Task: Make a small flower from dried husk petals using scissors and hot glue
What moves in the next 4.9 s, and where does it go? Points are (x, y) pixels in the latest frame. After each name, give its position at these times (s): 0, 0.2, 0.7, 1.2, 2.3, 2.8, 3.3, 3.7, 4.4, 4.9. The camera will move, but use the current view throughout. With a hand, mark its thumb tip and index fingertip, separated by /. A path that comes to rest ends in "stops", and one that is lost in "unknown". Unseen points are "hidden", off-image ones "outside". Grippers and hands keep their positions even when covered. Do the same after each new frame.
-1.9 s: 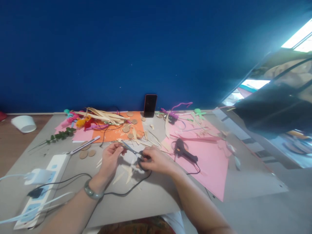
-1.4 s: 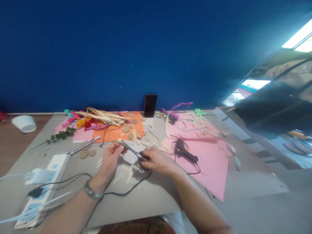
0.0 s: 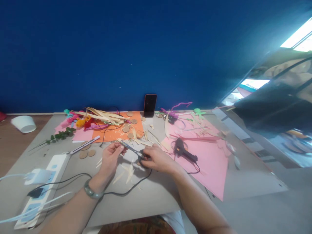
black-handled scissors: (137, 153) (137, 153) (137, 152) (138, 153) (138, 153) (137, 153) (138, 153) (141, 147) (147, 150) (143, 144)
small dried husk petal: (121, 143) (123, 146) (123, 147) (123, 147) (121, 144) (121, 143) (121, 143) (126, 148) stops
left hand: (123, 146)/(123, 148) (123, 147)/(123, 147) (125, 149)/(125, 149) (127, 151)/(127, 151) (126, 148)/(126, 151) (125, 147)/(125, 149) (125, 147)/(125, 149) (125, 147)/(125, 149) (126, 145)/(121, 139) (125, 149)/(124, 146)
right hand: (142, 161)/(147, 161) (140, 165)/(148, 161) (142, 164)/(149, 159) (141, 165)/(148, 160) (142, 162)/(147, 161) (142, 161)/(146, 161) (141, 161)/(147, 162) (142, 154)/(148, 157) (149, 154)/(152, 151) (141, 149)/(147, 151)

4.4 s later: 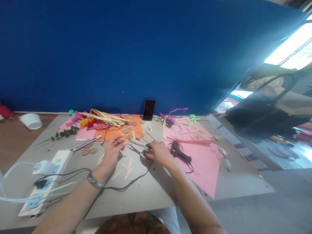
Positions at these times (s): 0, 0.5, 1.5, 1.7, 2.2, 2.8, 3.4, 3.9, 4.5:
black-handled scissors: (145, 148) (142, 142) (150, 158) stops
small dried husk petal: (125, 142) (126, 144) (125, 147) (127, 148) (130, 147) (130, 153) (127, 153) (120, 147) (124, 149)
left hand: (126, 143)/(122, 138) (126, 146)/(125, 144) (122, 148)/(125, 150) (122, 147)/(124, 151) (125, 152)/(127, 146) (129, 154)/(128, 156) (127, 154)/(126, 157) (119, 147)/(119, 149) (123, 149)/(121, 149)
right hand: (147, 153)/(150, 151) (140, 148)/(145, 150) (134, 158)/(136, 151) (129, 151)/(130, 152) (132, 148)/(133, 152) (130, 152)/(134, 157) (134, 148)/(136, 154) (141, 144)/(142, 150) (138, 145)/(139, 148)

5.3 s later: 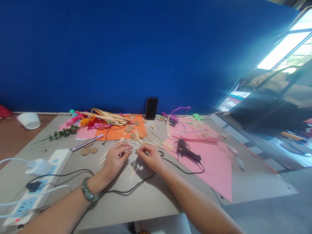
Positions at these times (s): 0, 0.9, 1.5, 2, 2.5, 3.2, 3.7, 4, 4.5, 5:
left hand: (131, 151)/(133, 149) (133, 149)/(130, 155) (137, 154)/(134, 156) (137, 157)/(132, 158) (134, 154)/(132, 155) (134, 154)/(133, 153) (134, 153)/(131, 154) stops

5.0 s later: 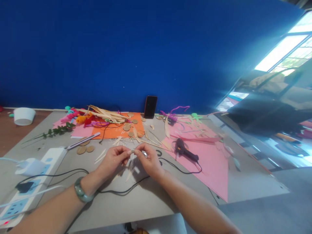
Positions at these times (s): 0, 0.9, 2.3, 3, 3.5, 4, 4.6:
left hand: (132, 151)/(130, 155) (131, 154)/(132, 145) (130, 149)/(129, 152) (131, 151)/(129, 154) stops
right hand: (136, 150)/(137, 153) (135, 150)/(138, 153) (148, 148)/(144, 152) (143, 144)/(145, 154) (135, 153)/(133, 154) (136, 152)/(135, 155) (134, 151)/(135, 155)

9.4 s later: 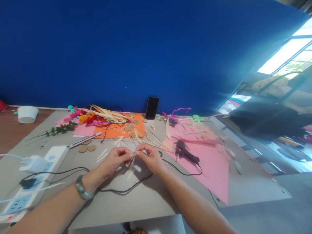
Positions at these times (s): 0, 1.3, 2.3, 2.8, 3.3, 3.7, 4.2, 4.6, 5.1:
small dried husk petal: (134, 154) (133, 153) (134, 154) (134, 155) (134, 154) (135, 154) (134, 154) (135, 154) (127, 146)
left hand: (135, 155)/(131, 160) (133, 155)/(130, 158) (133, 154)/(131, 158) (133, 154)/(130, 159) (132, 154)/(131, 159) (134, 155)/(131, 160) (134, 153)/(131, 158) (134, 155)/(131, 158) (128, 145)/(127, 149)
right hand: (135, 152)/(136, 154) (138, 148)/(136, 151) (136, 151)/(136, 152) (137, 151)/(137, 156) (139, 149)/(137, 155) (136, 152)/(138, 155) (138, 149)/(138, 154) (135, 151)/(138, 155) (140, 146)/(141, 149)

